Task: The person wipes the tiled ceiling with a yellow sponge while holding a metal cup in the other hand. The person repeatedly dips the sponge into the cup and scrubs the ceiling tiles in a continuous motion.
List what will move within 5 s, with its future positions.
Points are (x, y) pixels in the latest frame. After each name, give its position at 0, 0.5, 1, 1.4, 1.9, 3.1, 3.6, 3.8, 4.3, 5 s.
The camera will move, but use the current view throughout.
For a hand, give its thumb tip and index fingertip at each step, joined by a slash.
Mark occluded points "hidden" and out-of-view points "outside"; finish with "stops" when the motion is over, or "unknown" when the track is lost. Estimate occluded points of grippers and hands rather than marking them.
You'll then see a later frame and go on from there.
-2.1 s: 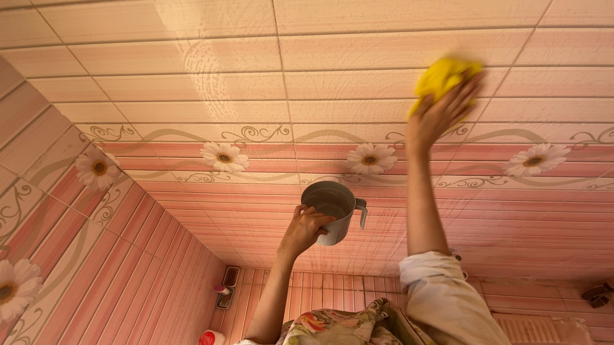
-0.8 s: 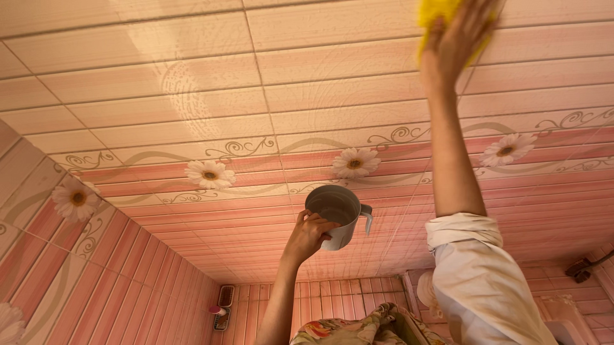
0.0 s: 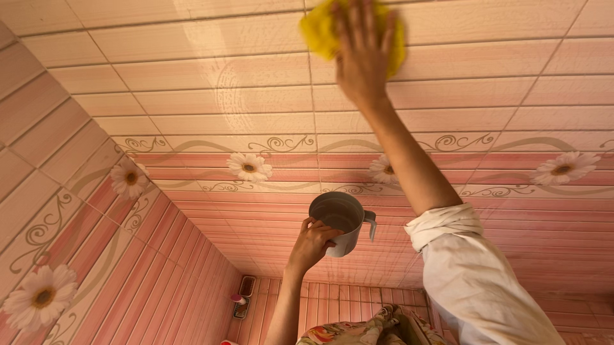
yellow cleaning cloth: (351, 36) (368, 45) (342, 155) (364, 116) (358, 206) (416, 145) (432, 175) (421, 170) (423, 205) (370, 168)
gray cup with handle: (337, 222) (326, 223) (317, 228) (318, 231) (312, 245) (364, 233) (391, 235) (388, 238) (379, 248) (340, 234)
left hand: (334, 244)/(341, 232) (325, 244)/(331, 234) (316, 249)/(322, 238) (318, 252)/(323, 242) (312, 265)/(318, 253) (363, 254)/(368, 243) (392, 257)/(396, 245) (389, 259)/(394, 247) (381, 270)/(385, 257) (343, 257)/(347, 243)
right hand: (340, 51)/(343, 10) (354, 60)/(358, 22) (335, 159)/(320, 144) (351, 132)/(353, 106) (355, 211)/(335, 202) (403, 155)/(418, 133) (421, 179)/(440, 162) (411, 176)/(423, 157) (416, 199)/(447, 202) (364, 173)/(355, 157)

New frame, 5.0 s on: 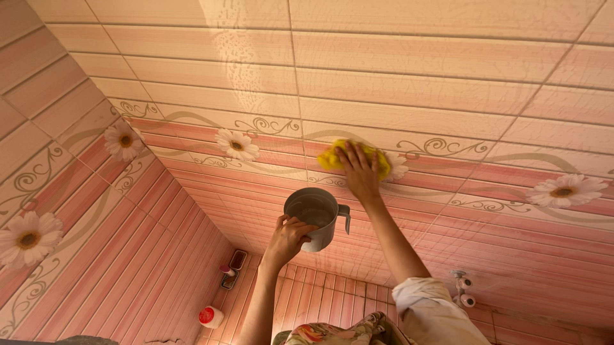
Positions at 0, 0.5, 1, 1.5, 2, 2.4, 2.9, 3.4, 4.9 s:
yellow cleaning cloth: (354, 160) (334, 122) (363, 71) (370, 56) (352, 62) (379, 54) (422, 52) (504, 46) (424, 125)
gray cup with handle: (311, 218) (287, 205) (281, 201) (286, 200) (293, 202) (307, 205) (335, 209) (357, 219) (315, 222)
left hand: (309, 239)/(315, 227) (286, 226)/(291, 215) (279, 221)/(284, 210) (283, 219)/(288, 209) (292, 222)/(297, 212) (305, 224)/(310, 214) (333, 228)/(340, 218) (353, 239)/(359, 227) (314, 244)/(319, 231)
right hand: (348, 164)/(341, 146) (330, 131)/(329, 108) (346, 80)/(365, 54) (350, 66)/(365, 32) (346, 67)/(332, 35) (371, 63)/(372, 28) (414, 66)/(421, 30) (476, 53)/(507, 20) (403, 130)/(424, 107)

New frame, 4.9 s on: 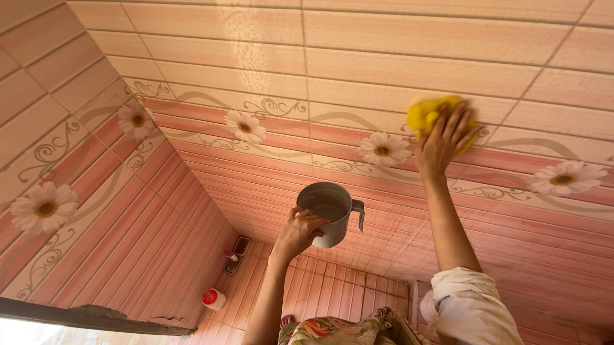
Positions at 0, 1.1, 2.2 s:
yellow cleaning cloth: (440, 121) (314, 95) (199, 22)
gray cup with handle: (324, 213) (257, 177) (204, 169)
left hand: (322, 235)/(328, 222) (254, 198)/(259, 185) (204, 189)/(207, 176)
right hand: (419, 125)/(442, 103) (307, 97)/(301, 72) (209, 33)/(176, 3)

